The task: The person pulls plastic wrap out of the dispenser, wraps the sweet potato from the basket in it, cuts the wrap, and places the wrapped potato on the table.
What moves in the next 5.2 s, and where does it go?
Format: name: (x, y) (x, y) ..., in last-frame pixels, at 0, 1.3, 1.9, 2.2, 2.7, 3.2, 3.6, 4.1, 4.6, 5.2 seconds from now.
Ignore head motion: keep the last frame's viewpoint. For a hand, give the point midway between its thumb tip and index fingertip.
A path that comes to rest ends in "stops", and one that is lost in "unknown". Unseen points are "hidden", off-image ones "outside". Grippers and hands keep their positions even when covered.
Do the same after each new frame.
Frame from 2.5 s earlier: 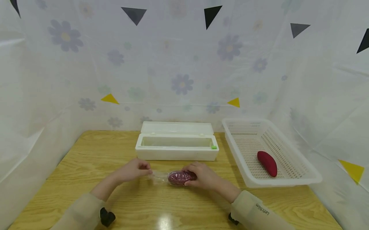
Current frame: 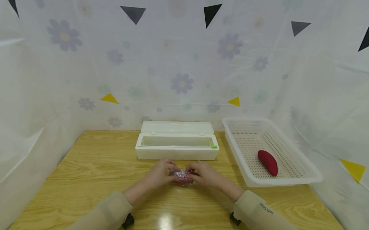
purple sweet potato in plastic wrap: (182, 177) (179, 177) (174, 176) (174, 177) (174, 176) (177, 176) stops
left hand: (181, 176) (173, 174) (168, 174) (168, 174) (168, 174) (172, 174) stops
right hand: (188, 175) (204, 166) (206, 172) (207, 172) (206, 165) (196, 162) (189, 166) (188, 165) (188, 174) (186, 177)

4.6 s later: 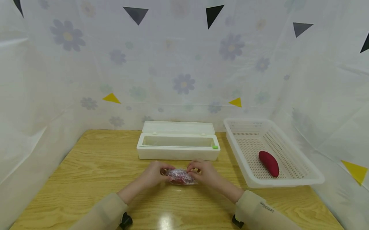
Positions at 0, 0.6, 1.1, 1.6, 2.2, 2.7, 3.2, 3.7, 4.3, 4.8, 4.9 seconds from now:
purple sweet potato in plastic wrap: (180, 177) (179, 176) (179, 176) (179, 175) (180, 175) (180, 176) (181, 177) (180, 178) (175, 180) (163, 170) (160, 168)
left hand: (176, 174) (176, 173) (175, 173) (174, 173) (175, 173) (175, 174) (177, 174) (181, 171) (179, 177) (166, 170) (163, 168)
right hand: (189, 174) (187, 177) (188, 175) (193, 174) (190, 176) (191, 172) (192, 173) (191, 175) (187, 172) (200, 149) (202, 147)

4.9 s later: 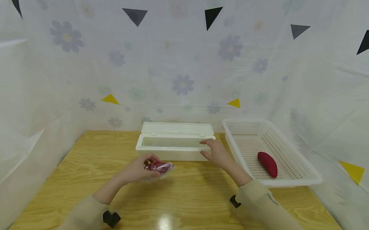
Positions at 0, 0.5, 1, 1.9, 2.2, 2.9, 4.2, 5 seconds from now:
purple sweet potato in plastic wrap: (159, 169) (138, 157) (118, 154) (116, 161) (116, 161) hidden (111, 164) (111, 164)
left hand: (162, 169) (140, 158) (119, 155) (119, 162) (119, 162) (133, 150) (156, 142) (152, 141)
right hand: (201, 148) (201, 146) (195, 147) (181, 144) (180, 145) (179, 144) (179, 144) (186, 145)

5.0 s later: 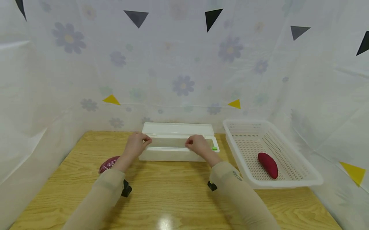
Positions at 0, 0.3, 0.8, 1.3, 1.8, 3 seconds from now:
right hand: (187, 146) (193, 145) (203, 146) (205, 143) (209, 141) (212, 137)

